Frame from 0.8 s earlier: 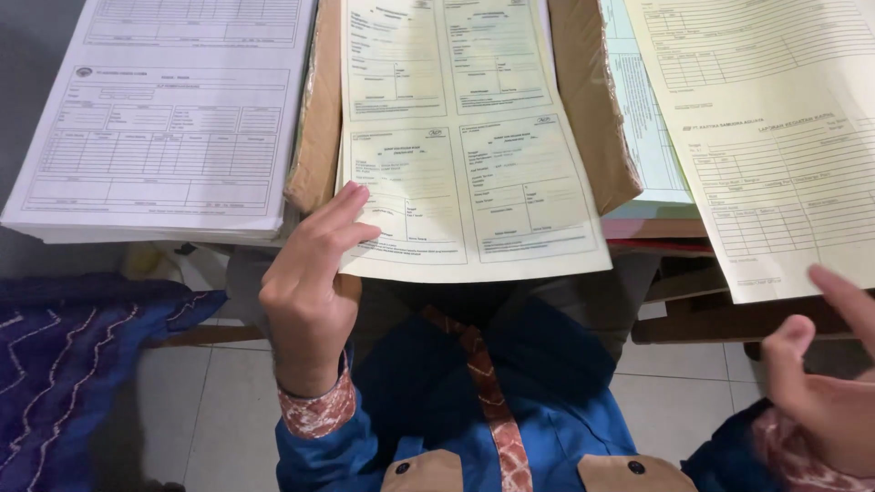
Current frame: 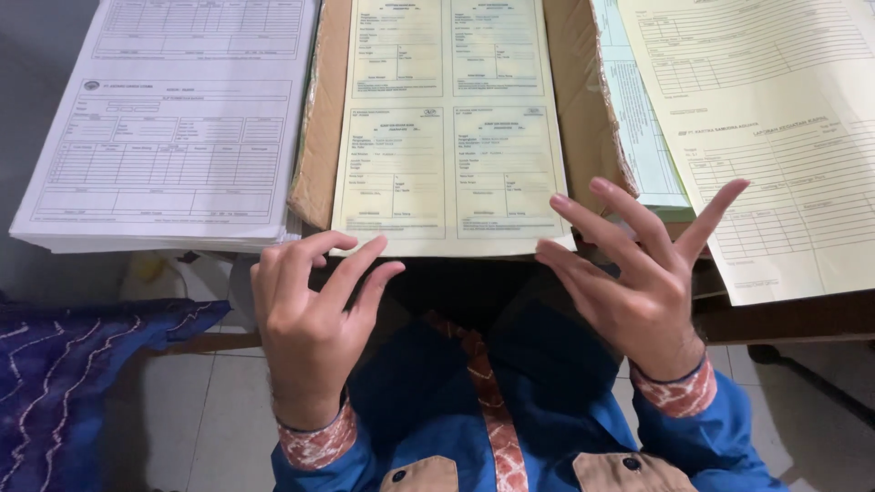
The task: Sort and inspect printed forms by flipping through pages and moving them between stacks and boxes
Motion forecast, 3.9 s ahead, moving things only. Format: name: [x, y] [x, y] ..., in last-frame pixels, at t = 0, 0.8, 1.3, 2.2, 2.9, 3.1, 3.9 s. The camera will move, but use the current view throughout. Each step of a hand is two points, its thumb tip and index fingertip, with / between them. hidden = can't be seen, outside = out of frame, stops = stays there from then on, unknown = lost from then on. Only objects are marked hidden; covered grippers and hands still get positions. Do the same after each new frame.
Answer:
light green printed form: [629, 102] [629, 102] [629, 102] [775, 133] [653, 148] [536, 126] [445, 86]
yellow form with two tables: [766, 116] [805, 114] [800, 108] [778, 82] stops
left hand: [395, 253]/[378, 241] [550, 267]/[547, 239] [674, 232]/[743, 202] outside [649, 262]/[639, 271] [456, 244]/[451, 232] [404, 248]/[399, 221]
right hand: [531, 248]/[537, 256] outside/[849, 228] unknown

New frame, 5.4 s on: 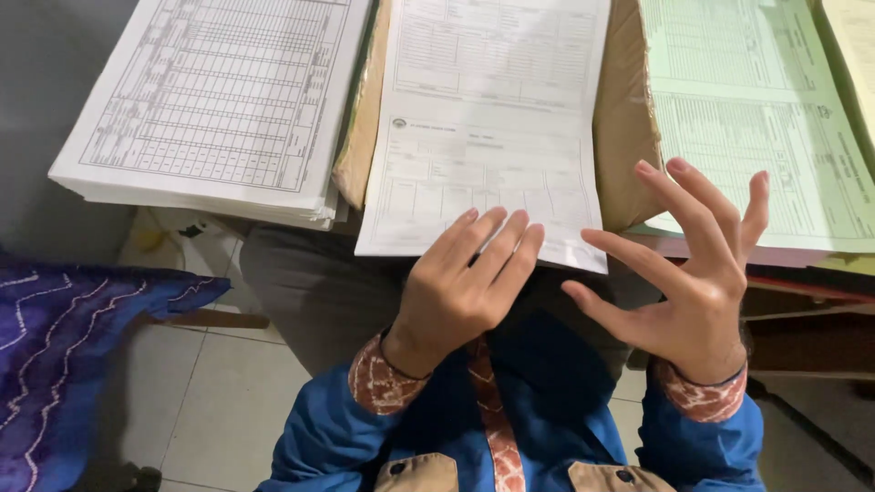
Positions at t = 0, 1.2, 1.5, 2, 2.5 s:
yellow form with two tables: [856, 55] outside outside [715, 182] [539, 132]
left hand: [528, 240]/[537, 229] [371, 273]/[316, 224] [502, 302]/[488, 276] [671, 284]/[679, 291] [444, 273]/[446, 229]
right hand: [564, 270]/[585, 236] [863, 337]/outside [863, 330]/[853, 325] [733, 315]/[728, 305] [621, 233]/[603, 235]

